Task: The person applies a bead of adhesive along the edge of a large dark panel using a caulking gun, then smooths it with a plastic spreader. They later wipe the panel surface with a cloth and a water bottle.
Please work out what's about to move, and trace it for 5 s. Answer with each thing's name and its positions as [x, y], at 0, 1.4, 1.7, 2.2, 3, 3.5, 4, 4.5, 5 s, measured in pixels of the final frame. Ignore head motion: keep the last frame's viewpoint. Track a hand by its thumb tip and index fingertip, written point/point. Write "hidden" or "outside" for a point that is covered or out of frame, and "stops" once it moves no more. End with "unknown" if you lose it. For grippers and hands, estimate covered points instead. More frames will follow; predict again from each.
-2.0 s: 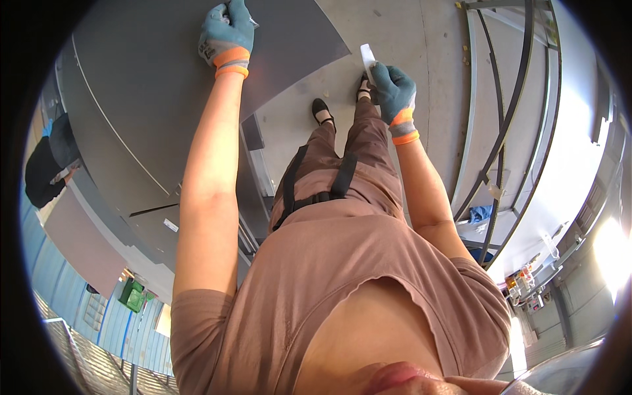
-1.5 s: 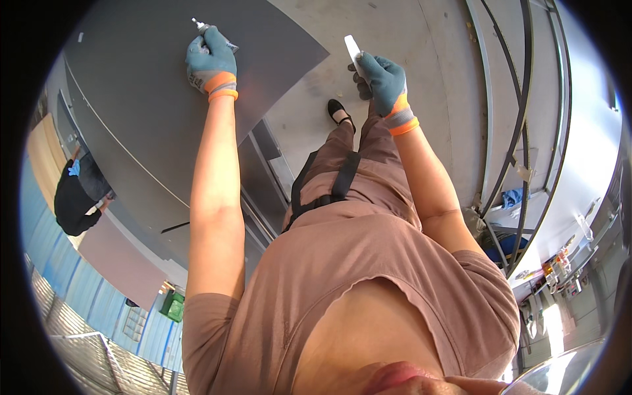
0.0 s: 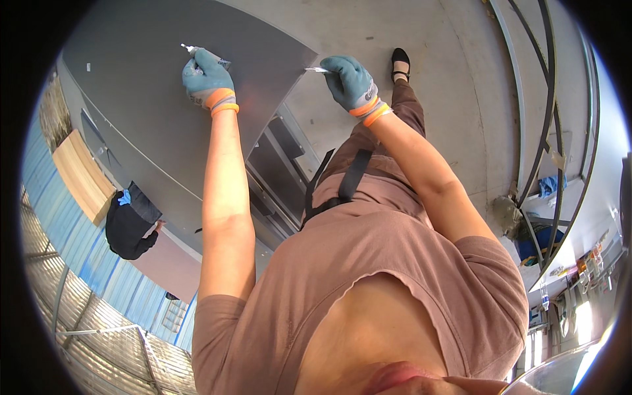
small adhesive tube with white nozzle: [205, 55] [210, 53] [211, 53] [214, 58] stops
flat white spreader: [326, 70] [352, 73] [368, 72] [337, 60] [344, 53] [336, 55] [345, 67] [347, 57] [332, 51]
left hand: [199, 50]/[215, 59] [204, 46]/[216, 55] [215, 46]/[222, 56] stops
right hand: [328, 72]/[327, 65] [351, 70]/[358, 75] [369, 71]/[372, 71] [339, 59]/[344, 56] [345, 50]/[352, 48] [336, 51]/[345, 50] [347, 60]/[355, 63] [348, 53]/[356, 55] [332, 46]/[339, 49]

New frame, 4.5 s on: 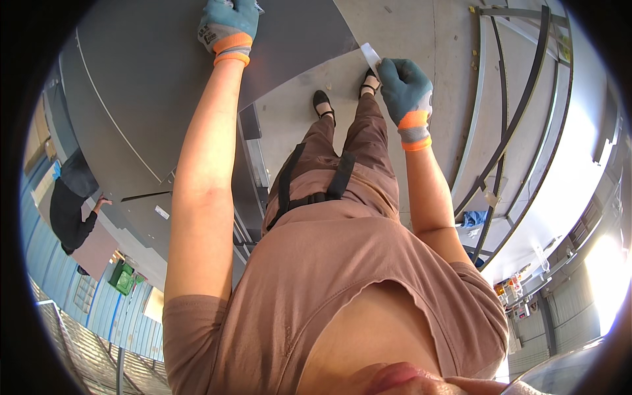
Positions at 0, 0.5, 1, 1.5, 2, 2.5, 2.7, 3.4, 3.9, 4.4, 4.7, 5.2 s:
flat white spreader: [376, 65] [364, 53] [364, 80] [374, 65] [360, 83] [376, 67] [368, 64] [360, 69] [361, 70] [372, 78] [364, 64] [364, 81]
right hand: [383, 63]/[382, 67] [370, 49]/[369, 53] [368, 73]/[370, 79] [380, 60]/[375, 65] [364, 69]/[350, 73] [381, 60]/[375, 68] [373, 58]/[368, 66] [367, 64]/[364, 71] [369, 65]/[369, 72] [378, 75]/[376, 82] [371, 59]/[371, 66] [371, 76]/[371, 83]

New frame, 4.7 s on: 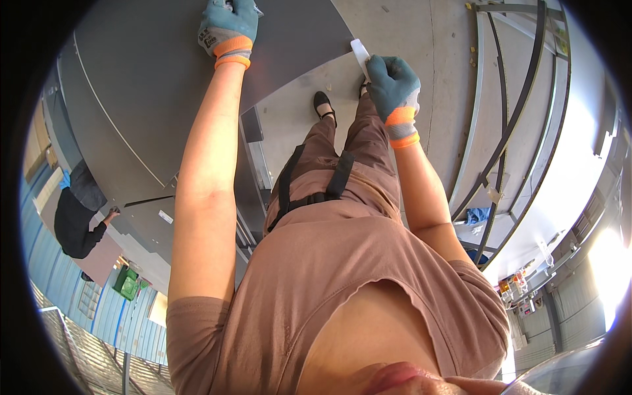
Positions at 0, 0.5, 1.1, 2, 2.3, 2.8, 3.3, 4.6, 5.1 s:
small adhesive tube with white nozzle: [242, 6] [241, 7] [244, 5] [242, 4] [242, 4] [238, 0] [228, 1] [236, 5] [243, 7]
flat white spreader: [366, 64] [366, 81] [374, 65] [361, 60] [371, 92] [359, 58] [383, 45] [367, 63] [374, 53]
left hand: outside/[246, 1] outside/[245, 4] outside/[247, 1] outside/[247, 1] outside outside outside outside/[239, 1] outside/[248, 2]
right hand: [374, 60]/[373, 67] [374, 76]/[374, 83] [380, 62]/[379, 68] [366, 56]/[364, 59] [377, 85]/[377, 92] [363, 58]/[365, 61] [386, 45]/[387, 51] [373, 62]/[374, 66] [378, 54]/[383, 59]

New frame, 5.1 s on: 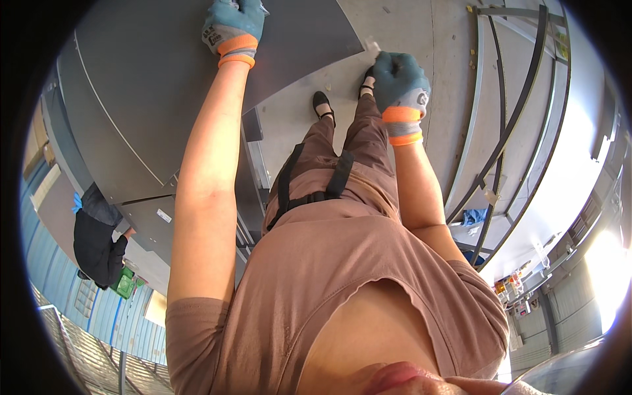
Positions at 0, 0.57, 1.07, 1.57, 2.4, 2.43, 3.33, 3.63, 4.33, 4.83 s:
flat white spreader: [378, 56] [386, 60] [371, 66] [386, 82] [399, 58] [399, 58] [396, 76] [376, 71] [370, 74] [368, 66]
right hand: [382, 57]/[387, 63] [392, 59]/[391, 64] [377, 61]/[374, 67] [391, 81]/[389, 85] [404, 60]/[407, 65] [404, 60]/[407, 65] [400, 63]/[386, 61] [380, 60]/[371, 64] [375, 71]/[375, 79] [375, 62]/[377, 66]

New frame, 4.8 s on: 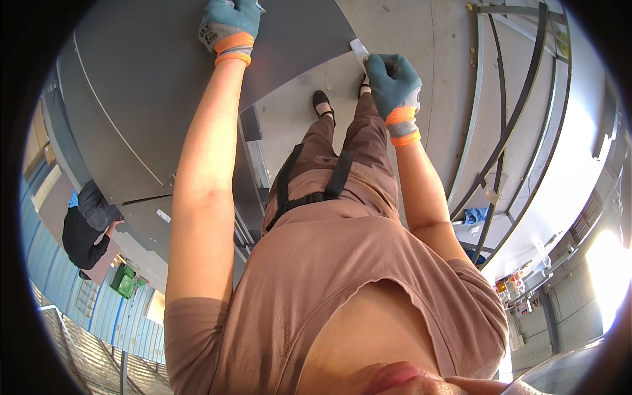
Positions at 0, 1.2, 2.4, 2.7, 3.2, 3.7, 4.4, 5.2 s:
small adhesive tube with white nozzle: [244, 4] [243, 5] [230, 78] [241, 177] [199, 215] [169, 210] stops
flat white spreader: [364, 62] [383, 59] [348, 105] [293, 144] [259, 182] [238, 190] [219, 161] [225, 164]
left hand: outside outside [217, 77]/[229, 73] [236, 179]/[238, 172] [191, 220]/[194, 211] [161, 214]/[164, 208] stops
right hand: [371, 58]/[374, 63] [387, 54]/[385, 61] [352, 94]/[329, 90] [293, 139]/[286, 138] [252, 180]/[259, 177] [233, 188]/[240, 186] [214, 160]/[222, 157] [220, 165]/[227, 162]

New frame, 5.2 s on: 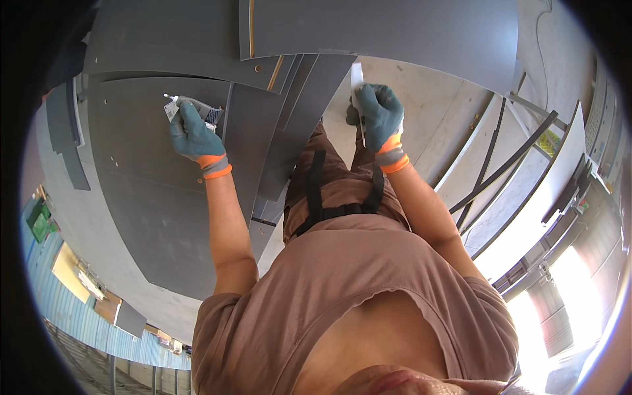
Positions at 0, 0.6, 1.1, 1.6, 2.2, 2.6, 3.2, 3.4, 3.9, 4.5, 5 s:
flat white spreader: [358, 93] [356, 98] [360, 88] [357, 84] [359, 85] [347, 76] [376, 79] [389, 79] [330, 70] [363, 74] [353, 89]
right hand: [360, 89]/[356, 93] [357, 86]/[353, 93] [363, 79]/[357, 84] [362, 75]/[356, 82] [363, 77]/[357, 82] [354, 73]/[351, 80] [380, 72]/[375, 79] [391, 76]/[386, 82] [336, 66]/[335, 77] [370, 69]/[365, 73] [359, 83]/[353, 88]

